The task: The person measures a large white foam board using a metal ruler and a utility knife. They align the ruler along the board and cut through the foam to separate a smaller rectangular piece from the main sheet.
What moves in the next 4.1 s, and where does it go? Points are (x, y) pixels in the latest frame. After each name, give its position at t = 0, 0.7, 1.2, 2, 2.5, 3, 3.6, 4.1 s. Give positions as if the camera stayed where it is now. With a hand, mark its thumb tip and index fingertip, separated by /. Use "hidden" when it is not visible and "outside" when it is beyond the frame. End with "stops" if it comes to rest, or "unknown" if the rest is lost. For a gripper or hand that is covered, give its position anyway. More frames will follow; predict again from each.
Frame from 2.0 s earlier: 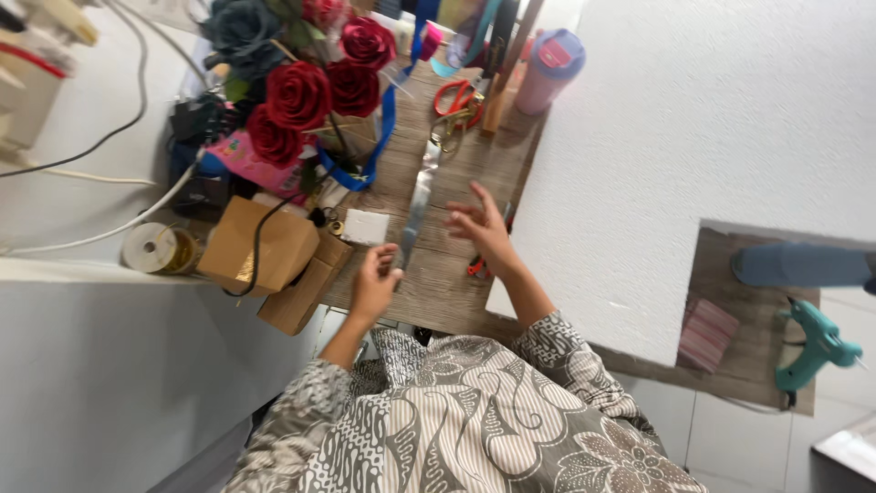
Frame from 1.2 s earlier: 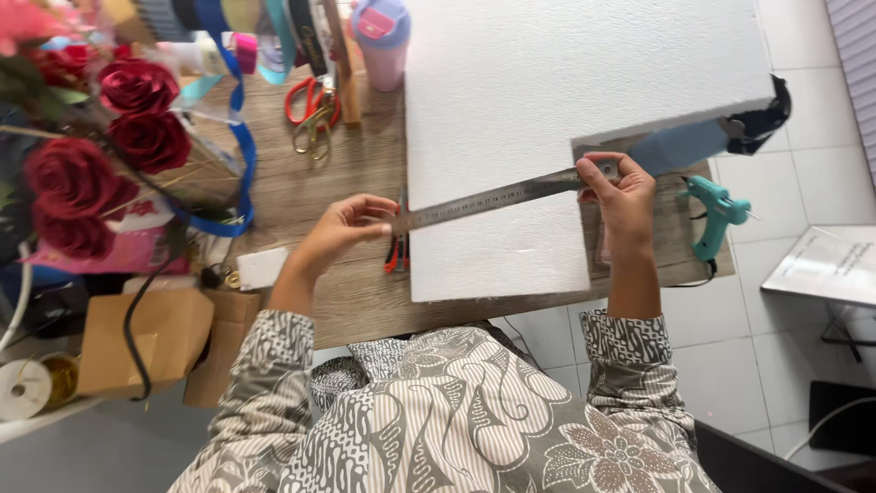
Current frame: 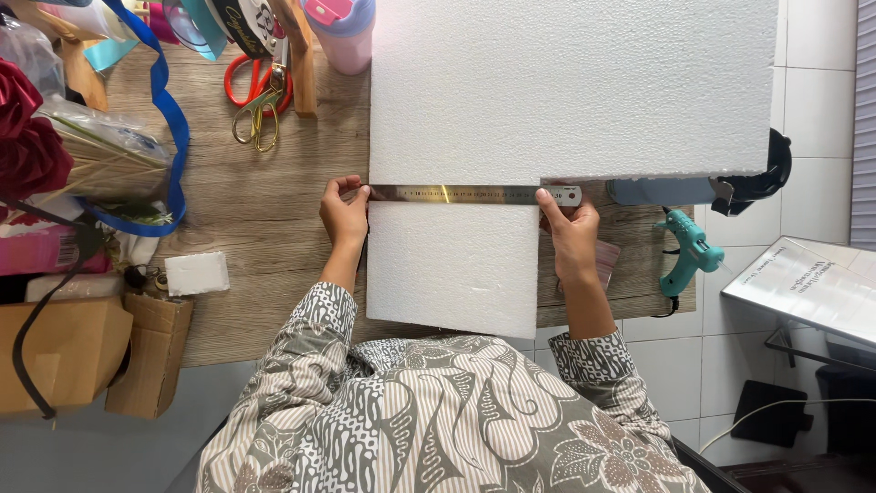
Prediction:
metal ruler: (474, 194) (481, 226) (513, 224) (518, 210) (516, 210) (509, 205) (497, 199) (498, 199)
left hand: (364, 189)/(355, 180) (399, 175)/(397, 156) (467, 136)/(472, 106) (500, 170)/(496, 119) (502, 172)/(497, 119) (494, 167)/(487, 113) (482, 162)/(473, 109) (483, 161)/(474, 108)
right hand: (543, 194)/(554, 197) (549, 278)/(553, 259) (532, 295)/(541, 292) (532, 291)/(542, 291) (527, 290)/(538, 288) (523, 288)/(538, 283) (512, 280)/(519, 250) (513, 281)/(520, 251)

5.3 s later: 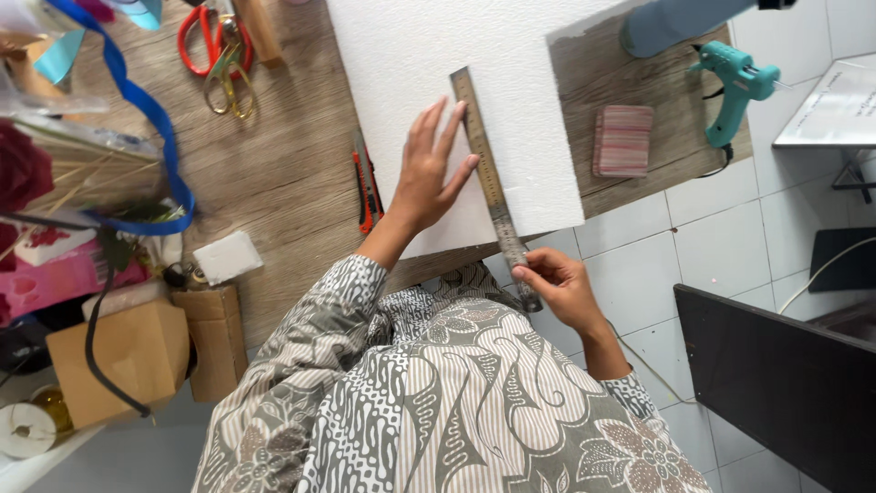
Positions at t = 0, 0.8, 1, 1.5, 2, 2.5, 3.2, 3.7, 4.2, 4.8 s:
metal ruler: (494, 190) (468, 185) (461, 181) (465, 180) (465, 185) (467, 187) (482, 209) (579, 144) (551, 155) (527, 157)
large white foam board: (458, 75) (458, 75) (458, 75) (458, 75) (596, 114) (596, 116) (397, 44) stops
left hand: (475, 157)/(461, 104) (472, 149)/(452, 142) (467, 155)/(446, 138) (470, 164)/(455, 142) (475, 166)/(468, 151) (477, 169)/(469, 151) (466, 167)/(451, 149) (536, 116)/(514, 51) (524, 118)/(494, 51) (505, 120)/(475, 56)
right hand: (511, 273)/(516, 260) (467, 259)/(472, 254) (460, 254)/(468, 252) (472, 252)/(495, 234) (465, 263)/(493, 238) (468, 266)/(495, 240) (504, 279)/(506, 277) (615, 235)/(621, 240) (585, 239)/(593, 242) (558, 242)/(564, 245)

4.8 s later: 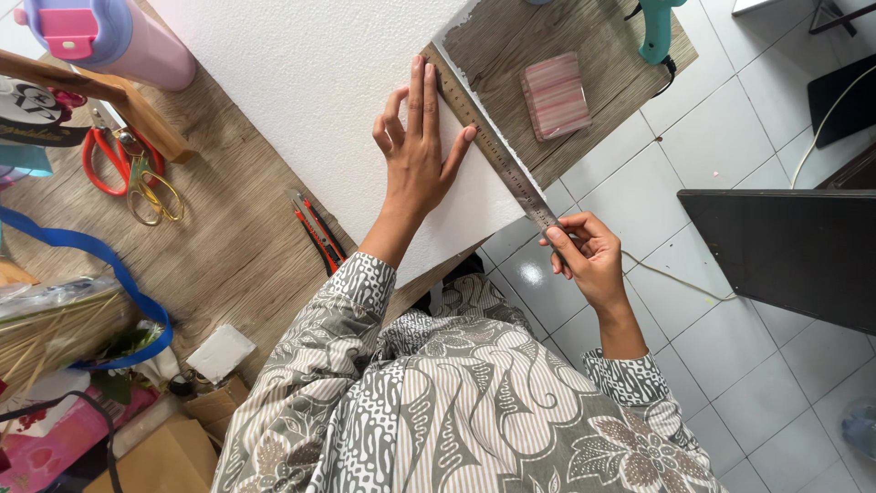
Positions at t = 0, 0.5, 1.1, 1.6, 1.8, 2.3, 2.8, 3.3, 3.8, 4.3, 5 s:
metal ruler: (502, 156) (498, 155) (498, 151) (500, 152) (500, 152) (464, 203) stops
left hand: (473, 126)/(430, 73) (471, 125)/(426, 71) (472, 123)/(427, 70) (474, 123)/(430, 70) (475, 122)/(431, 70) (447, 176)/(412, 126) (444, 174)/(418, 134) (451, 175)/(421, 141) (451, 173)/(427, 142) stops
right hand: (552, 231)/(559, 233) (548, 231)/(556, 231) (549, 229)/(556, 229) (551, 230)/(558, 227) (551, 230)/(557, 227) (505, 285)/(506, 282) (475, 276)/(478, 275) (474, 271)/(483, 277) (472, 270)/(476, 262) (479, 274)/(481, 251) (479, 273)/(486, 255)

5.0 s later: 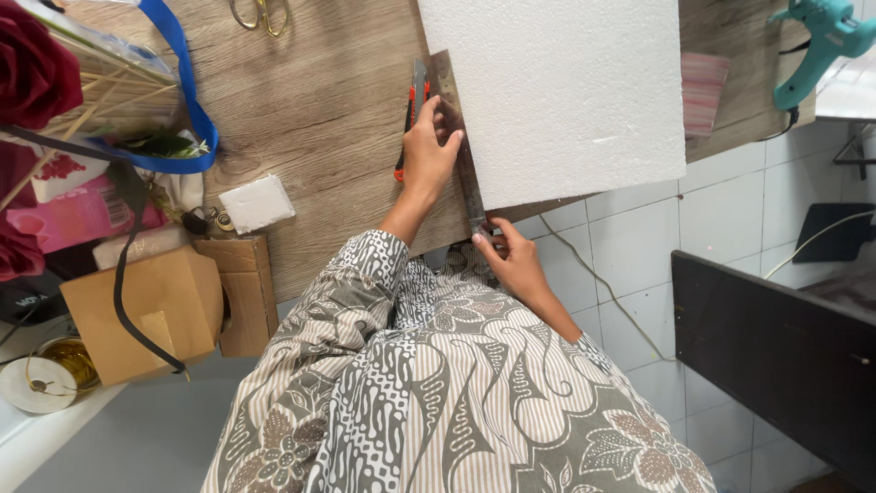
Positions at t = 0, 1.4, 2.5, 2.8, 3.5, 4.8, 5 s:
metal ruler: (464, 164) (473, 173) (437, 150) (450, 148) (454, 161) stops
red and black utility knife: hidden (649, 102) (624, 139) (582, 153) (583, 181) (574, 116) (576, 114)
large white foam board: (558, 82) (558, 82) (622, 48) (645, 42) (646, 66) (832, 61) (832, 61)
left hand: (460, 133)/(438, 96) (474, 140)/(462, 113) (455, 112)/(449, 86) (467, 110)/(464, 81) (467, 129)/(466, 104) (465, 137)/(465, 110) (466, 140)/(467, 112)
right hand: (478, 238)/(486, 220) (608, 127)/(640, 123) (602, 149)/(612, 170) (561, 167)/(590, 163) (562, 195)/(590, 194) (583, 149)/(553, 114) (587, 139)/(560, 111)

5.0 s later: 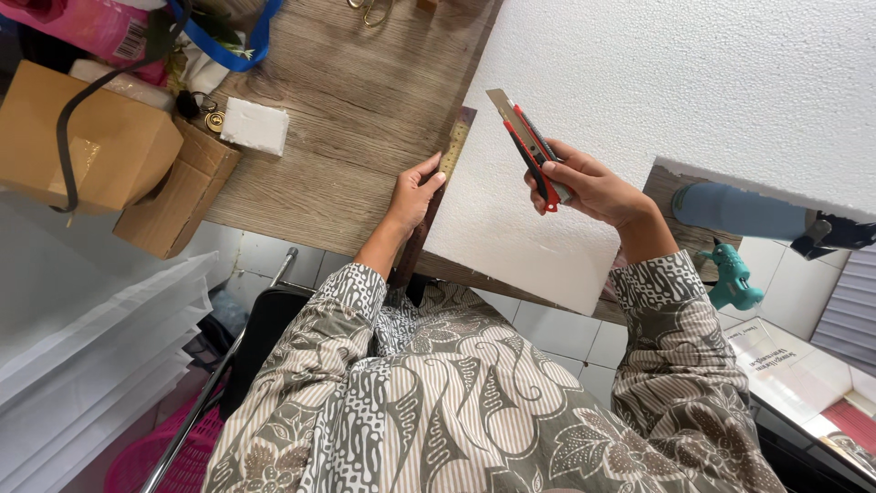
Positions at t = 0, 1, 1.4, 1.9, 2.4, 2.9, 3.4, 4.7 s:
red and black utility knife: (528, 149) (534, 113) (533, 113) (533, 113) (533, 114) (523, 118) (526, 120) (589, 92)
left hand: (442, 175)/(440, 150) (461, 178)/(459, 152) (461, 177)/(459, 152) (461, 177)/(460, 151) (461, 176)/(461, 152) (461, 177)/(460, 152) (459, 181)/(464, 151) (446, 180)/(449, 161)
right hand: (546, 169)/(520, 146) (547, 123)/(559, 125) (548, 123)/(561, 122) (548, 123)/(560, 123) (550, 122)/(561, 125) (536, 123)/(549, 127) (542, 135)/(552, 132) (613, 110)/(644, 123)

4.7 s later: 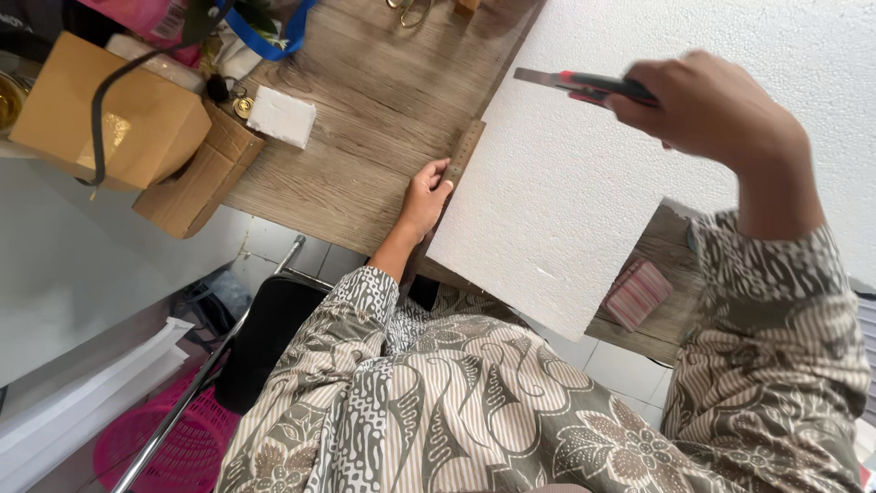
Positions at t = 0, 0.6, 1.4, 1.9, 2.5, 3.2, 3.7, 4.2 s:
metal ruler: (439, 205) (418, 153) (487, 171) (491, 183) (469, 187) (410, 134) (407, 160) (490, 177)
red and black utility knife: (591, 86) (603, 175) (564, 171) (561, 183) (569, 204) (556, 203) (561, 311) (590, 289)
large white foam board: (657, 157) (657, 157) (657, 157) (657, 157) (606, 105) (631, 70) (668, 157) (726, 255)
left hand: (452, 181)/(454, 162) (377, 127)/(369, 124) (447, 173)/(440, 179) (399, 169)/(379, 152) (392, 167)/(395, 172) (327, 63)/(321, 102) (357, 77)/(345, 106) (494, 89)/(467, 112)
right hand: (615, 104)/(648, 116) (622, 186)/(599, 203) (574, 187)/(567, 192) (571, 196)/(563, 200) (582, 221)/(572, 221) (557, 230)/(546, 221) (559, 329)/(548, 317) (594, 313)/(581, 300)

